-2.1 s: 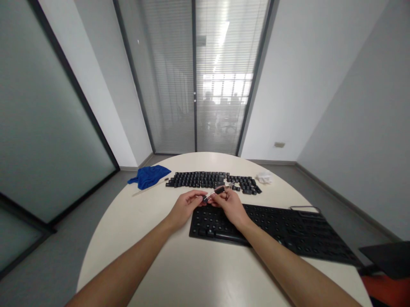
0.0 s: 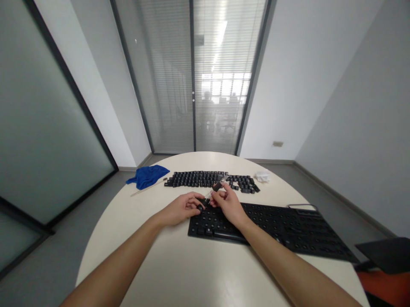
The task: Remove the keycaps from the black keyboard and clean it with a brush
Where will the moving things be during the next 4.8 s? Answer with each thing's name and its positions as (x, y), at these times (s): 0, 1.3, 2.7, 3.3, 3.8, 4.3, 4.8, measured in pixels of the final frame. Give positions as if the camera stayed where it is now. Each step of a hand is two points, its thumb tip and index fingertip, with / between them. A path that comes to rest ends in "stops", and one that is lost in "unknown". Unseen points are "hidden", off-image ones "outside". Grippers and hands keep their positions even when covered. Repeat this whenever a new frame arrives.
wire keycap puller: (217, 187) (214, 199) (205, 218) (208, 214) (211, 204) (216, 197) (217, 197)
small black keycap: (200, 207) (165, 189) stops
small black keycap: (201, 230) (201, 230) (201, 230) (201, 231) (204, 220) (206, 206) (204, 211)
left hand: (202, 214)/(206, 202) (162, 190)/(164, 187) (192, 223)/(200, 208) (193, 236)/(203, 212) (195, 233)/(203, 211) (202, 207)/(207, 206) (202, 213)/(209, 208)
right hand: (210, 192)/(214, 189) (205, 200)/(206, 199) (198, 227)/(197, 225) (203, 223)/(201, 224) (205, 210)/(202, 210) (210, 204)/(211, 194) (211, 205)/(211, 192)

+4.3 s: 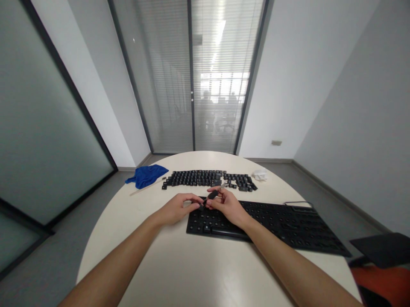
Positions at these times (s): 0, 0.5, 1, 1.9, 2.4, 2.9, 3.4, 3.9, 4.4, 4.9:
wire keycap puller: (213, 194) (214, 194) (216, 192) (214, 194) (212, 199) (210, 212) (213, 211) (214, 206) (217, 198) (219, 199)
small black keycap: (204, 204) (201, 209) (192, 201) (167, 187) stops
small black keycap: (207, 229) (207, 229) (207, 229) (207, 229) (207, 229) (207, 229) (207, 229) (208, 227) (206, 211) (207, 209)
left hand: (200, 205)/(204, 204) (199, 211)/(207, 205) (191, 202)/(195, 200) (167, 188)/(169, 186) (168, 188)/(170, 185) (192, 203)/(197, 198) (197, 214)/(204, 208) (198, 215)/(205, 209) (204, 212)/(208, 210) (205, 210)/(208, 209)
right hand: (207, 201)/(209, 192) (208, 203)/(208, 190) (210, 197)/(212, 186) (209, 194)/(208, 193) (207, 200)/(205, 200) (206, 220)/(204, 218) (209, 222)/(206, 220) (209, 215)/(209, 213) (211, 202)/(210, 202) (211, 207)/(212, 200)

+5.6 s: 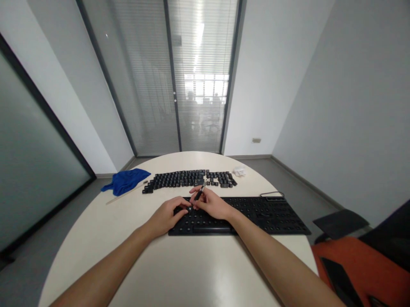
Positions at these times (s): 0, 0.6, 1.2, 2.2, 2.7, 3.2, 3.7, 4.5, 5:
small black keycap: (190, 209) (191, 206) (190, 205) (182, 204) (155, 186) (154, 190) (154, 190) (153, 191) (151, 192)
left hand: (187, 210)/(191, 208) (187, 208)/(192, 207) (185, 205)/(190, 201) (184, 207)/(187, 203) (156, 187)/(158, 183) (155, 191)/(157, 189) (155, 191)/(157, 187) (168, 197)/(170, 191) (181, 233)/(191, 207)
right hand: (192, 204)/(191, 193) (195, 197)/(196, 188) (196, 195)/(197, 186) (198, 193)/(197, 191) (194, 193)/(196, 192) (192, 194)/(194, 194) (191, 195)/(193, 195) (192, 198)/(194, 201) (198, 200)/(199, 203)

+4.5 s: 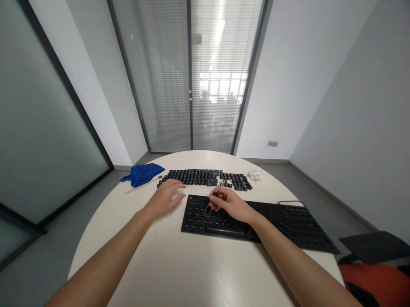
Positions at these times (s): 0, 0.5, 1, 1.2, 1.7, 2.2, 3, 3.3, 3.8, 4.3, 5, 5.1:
black keyboard: (255, 222) (254, 222) (241, 219) stops
wire keycap puller: (215, 196) (222, 201) (218, 205) (218, 204) (219, 200) (215, 209) (215, 216) (217, 217) (218, 218) (217, 215) (218, 216) (221, 211)
long black spacebar keycap: (225, 231) (225, 231) (225, 231) (225, 231) (225, 231) (225, 231) (225, 231) (225, 231) (225, 231) (225, 231) (212, 231) (212, 224)
left hand: (184, 194)/(186, 188) (196, 231)/(206, 206) (201, 204)/(202, 207) (201, 204)/(204, 202) (210, 217)/(212, 216) (206, 224)/(212, 220) (204, 235)/(210, 223) stops
right hand: (210, 197)/(210, 200) (217, 200)/(216, 203) (215, 212)/(216, 211) (224, 203)/(217, 202) (214, 200)/(216, 193) (213, 208)/(214, 209) (212, 227)/(209, 222) (212, 236)/(206, 230) (216, 230)/(211, 228) (215, 227)/(213, 222) (216, 227)/(213, 226) (218, 222)/(216, 221)

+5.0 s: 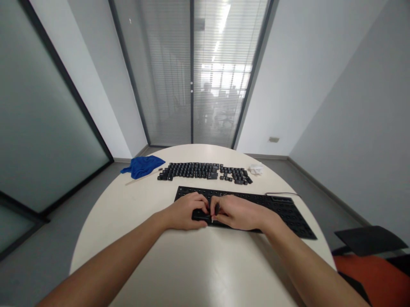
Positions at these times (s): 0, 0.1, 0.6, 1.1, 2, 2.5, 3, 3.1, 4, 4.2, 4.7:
wire keycap puller: (218, 207) (221, 202) (223, 196) (232, 189) (236, 187) (236, 187) (235, 188) (235, 188) (218, 191) (222, 192) (225, 192)
long black spacebar keycap: (211, 222) (212, 215) (211, 206) (204, 194) (185, 178) stops
left hand: (205, 225)/(207, 218) (205, 225)/(208, 216) (206, 208)/(210, 201) (196, 191)/(197, 189) (178, 179)/(179, 175) (178, 179)/(180, 176) (176, 179)/(178, 176) (177, 179)/(180, 174) (205, 190)/(205, 196) (213, 205)/(216, 203) (206, 222)/(214, 204)
right hand: (215, 218)/(213, 216) (218, 213)/(216, 212) (218, 205)/(217, 202) (228, 198)/(229, 196) (230, 194)/(230, 192) (230, 194)/(231, 192) (229, 195)/(229, 193) (228, 195)/(228, 191) (222, 191)/(224, 196) (222, 186)/(223, 191) (225, 184)/(226, 191)

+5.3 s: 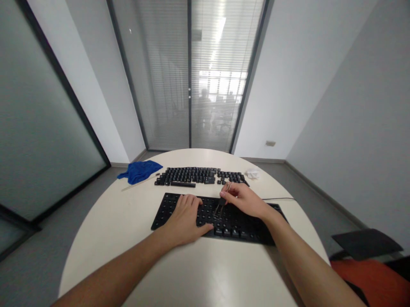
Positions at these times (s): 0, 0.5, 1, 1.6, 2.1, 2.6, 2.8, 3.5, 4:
wire keycap puller: (222, 201) (220, 206) (213, 213) (216, 213) (219, 204) (219, 198) (218, 199) (217, 195) (219, 191)
small black keycap: (218, 231) (218, 231) (218, 231) (218, 231) (211, 227) (210, 211) (210, 216) (209, 213) (207, 208)
left hand: (210, 226)/(203, 209) (208, 231)/(202, 205) (203, 231)/(201, 205) (202, 231)/(211, 207) (206, 228)/(211, 210) (207, 211)/(210, 210) (207, 214)/(209, 215) (207, 213)/(209, 211) (206, 210)/(207, 207)
right hand: (220, 194)/(222, 199) (218, 201)/(220, 204) (208, 218)/(209, 219) (212, 228)/(211, 226) (212, 217)/(212, 215) (210, 210)/(209, 203) (210, 212)/(206, 201) (211, 206)/(210, 195) (211, 199)/(212, 189)

